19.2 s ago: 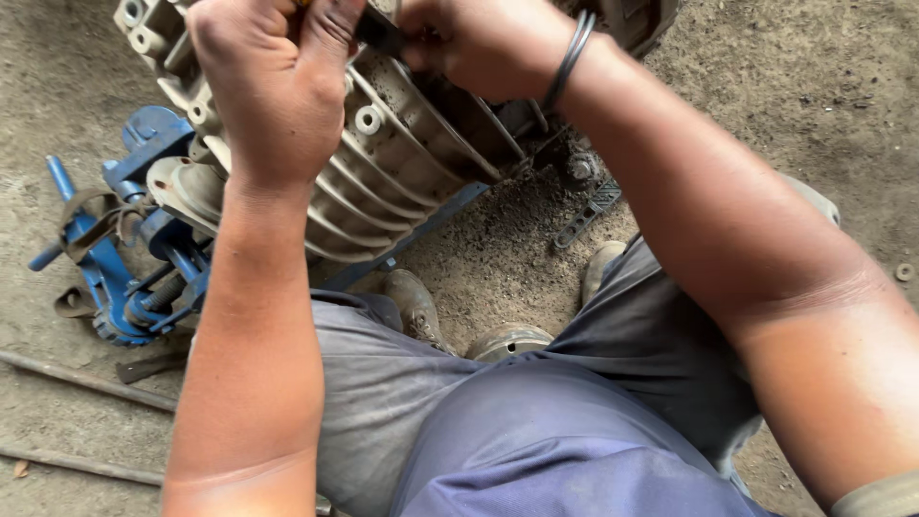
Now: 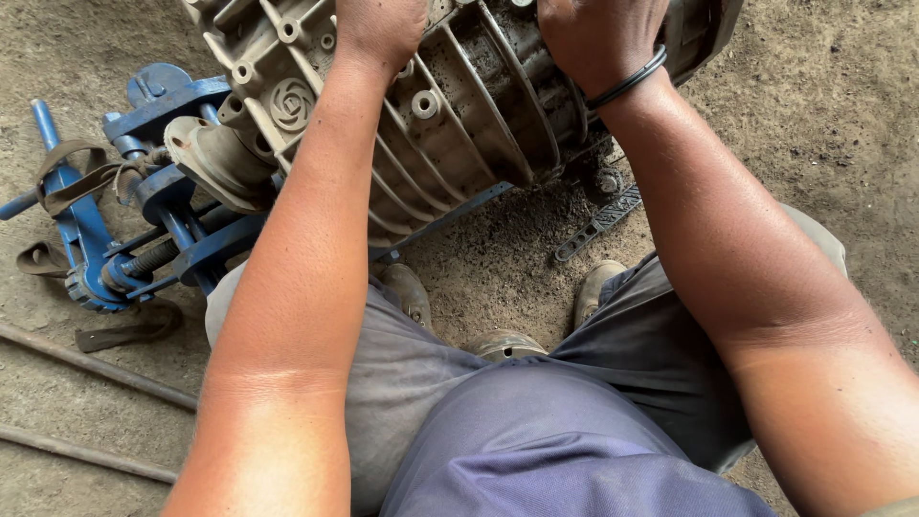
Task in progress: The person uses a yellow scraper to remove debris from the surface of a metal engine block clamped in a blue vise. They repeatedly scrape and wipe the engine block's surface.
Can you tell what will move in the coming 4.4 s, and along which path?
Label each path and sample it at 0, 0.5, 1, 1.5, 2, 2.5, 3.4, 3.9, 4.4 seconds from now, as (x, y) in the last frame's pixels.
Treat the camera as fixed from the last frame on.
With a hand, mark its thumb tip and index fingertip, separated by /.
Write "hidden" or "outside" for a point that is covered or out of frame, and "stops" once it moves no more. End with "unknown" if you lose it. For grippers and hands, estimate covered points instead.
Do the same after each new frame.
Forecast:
yellow hacksaw-blade scraper: hidden hidden hidden outside outside (633, 16) outside outside outside

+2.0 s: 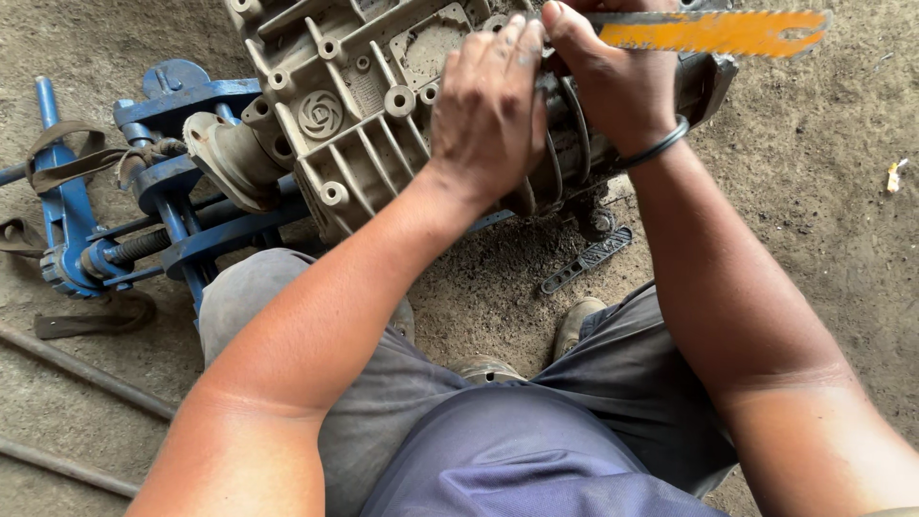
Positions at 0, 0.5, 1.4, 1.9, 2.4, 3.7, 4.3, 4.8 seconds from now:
yellow hacksaw-blade scraper: (686, 32) (661, 68) (689, 25) (663, 12) (650, 8) (510, 122) (519, 144) (495, 134)
left hand: (526, 65)/(527, 17) (547, 106)/(527, 31) (559, 112)/(542, 30) (565, 108)/(534, 26) (555, 110)/(527, 25) (494, 48)/(493, 28) (497, 83)/(504, 74) (478, 66)/(494, 59)
right hand: (559, 10)/(562, 16) (555, 36)/(557, 28) (593, 23)/(567, 25) (579, 10)/(555, 18) (574, 10)/(548, 19) (520, 82)/(497, 57) (521, 56)/(515, 45) (514, 54)/(503, 45)

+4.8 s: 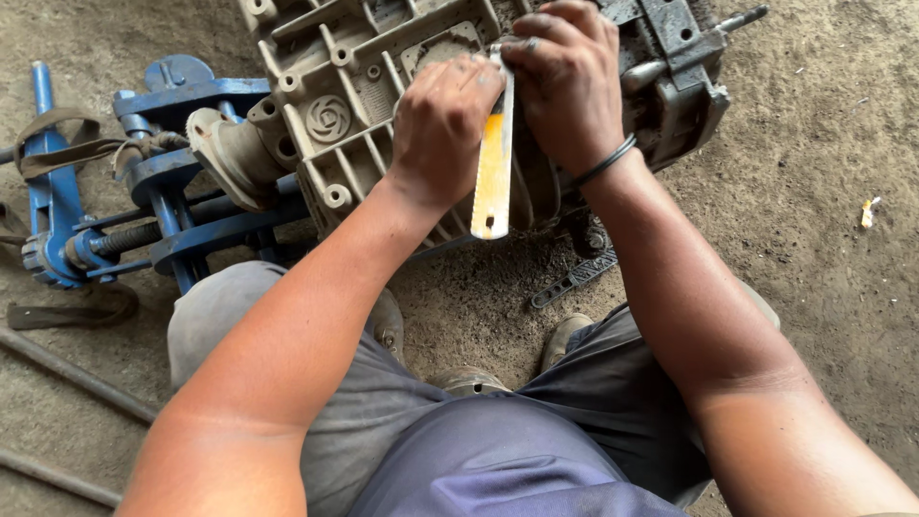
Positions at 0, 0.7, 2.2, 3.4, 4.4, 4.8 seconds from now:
yellow hacksaw-blade scraper: (495, 144) (512, 134) (516, 145) (520, 139) (527, 133) (512, 142)
left hand: (483, 77)/(499, 71) (492, 80)/(497, 84) (505, 80)/(508, 88) stops

